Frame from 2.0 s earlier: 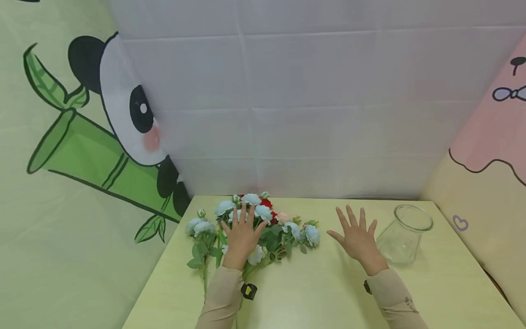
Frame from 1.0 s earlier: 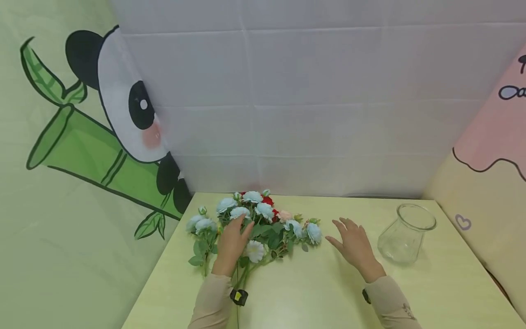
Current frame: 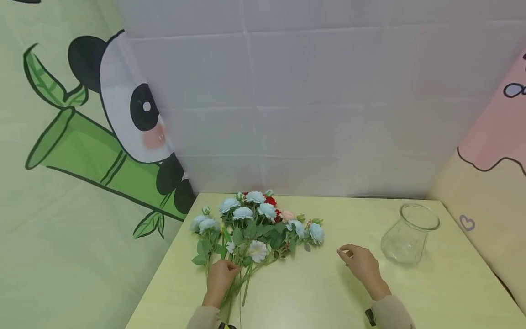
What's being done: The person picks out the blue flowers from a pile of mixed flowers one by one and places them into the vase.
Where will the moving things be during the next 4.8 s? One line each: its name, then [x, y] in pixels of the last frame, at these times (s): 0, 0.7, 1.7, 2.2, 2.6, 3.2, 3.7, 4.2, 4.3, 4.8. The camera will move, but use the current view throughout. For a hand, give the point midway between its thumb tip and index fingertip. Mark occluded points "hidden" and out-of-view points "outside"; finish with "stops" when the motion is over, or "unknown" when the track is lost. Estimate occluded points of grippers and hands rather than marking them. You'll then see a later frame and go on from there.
light blue rose stem with two blooms and a bud: [237, 221] [236, 220] [231, 204] [230, 196] [228, 189] [244, 188] [261, 191] [271, 189] [272, 188] [288, 189]
left hand: [233, 269] [229, 272] [225, 257] [226, 252] [225, 245] [236, 241] [247, 242] [256, 240] [259, 240] [274, 241]
right hand: [329, 250] [330, 255] [335, 258] [336, 258] [337, 257] [338, 253] [338, 249] [327, 239] [325, 236] [313, 220]

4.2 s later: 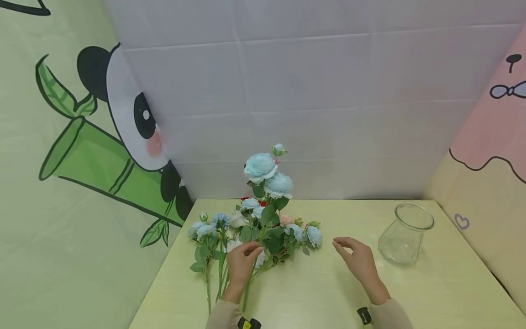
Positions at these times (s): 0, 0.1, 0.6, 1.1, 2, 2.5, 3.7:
light blue rose stem with two blooms and a bud: [269, 195] [270, 194] [287, 195] [293, 197] [311, 206] [314, 207] [324, 208]
left hand: [255, 245] [258, 245] [273, 245] [280, 247] [289, 250] [294, 252] [281, 255]
right hand: [326, 241] [323, 239] [311, 224] [300, 213] [304, 213] [306, 216] [333, 220]

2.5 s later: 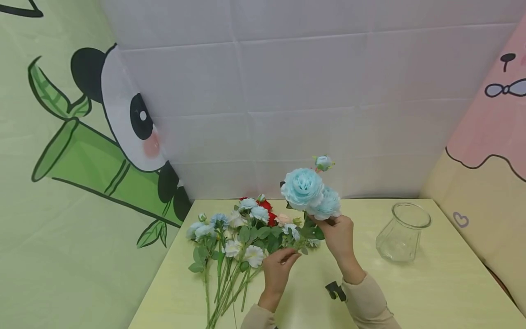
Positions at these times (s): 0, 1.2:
left hand: [292, 252] [280, 254]
right hand: [304, 215] [331, 219]

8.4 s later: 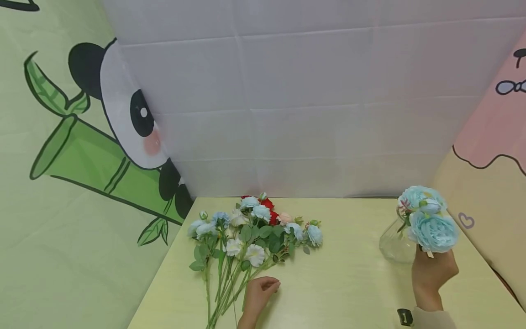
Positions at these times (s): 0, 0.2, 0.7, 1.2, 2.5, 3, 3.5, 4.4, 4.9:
left hand: [273, 281] [272, 280] [271, 281] [269, 281] [259, 274] [238, 266] [219, 267] [223, 267] [232, 265]
right hand: [418, 238] [413, 238] [404, 248] [387, 255] [352, 262] [349, 263] [349, 264] [351, 268] [351, 270]

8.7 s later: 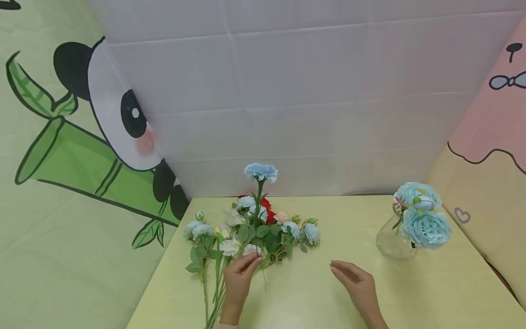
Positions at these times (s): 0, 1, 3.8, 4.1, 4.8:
blue carnation: [259, 198] [306, 213] [353, 250] [338, 253] [336, 256]
left hand: [255, 256] [279, 264] [288, 281] [288, 283] [287, 292]
right hand: [325, 264] [298, 259] [341, 245] [337, 240] [339, 231]

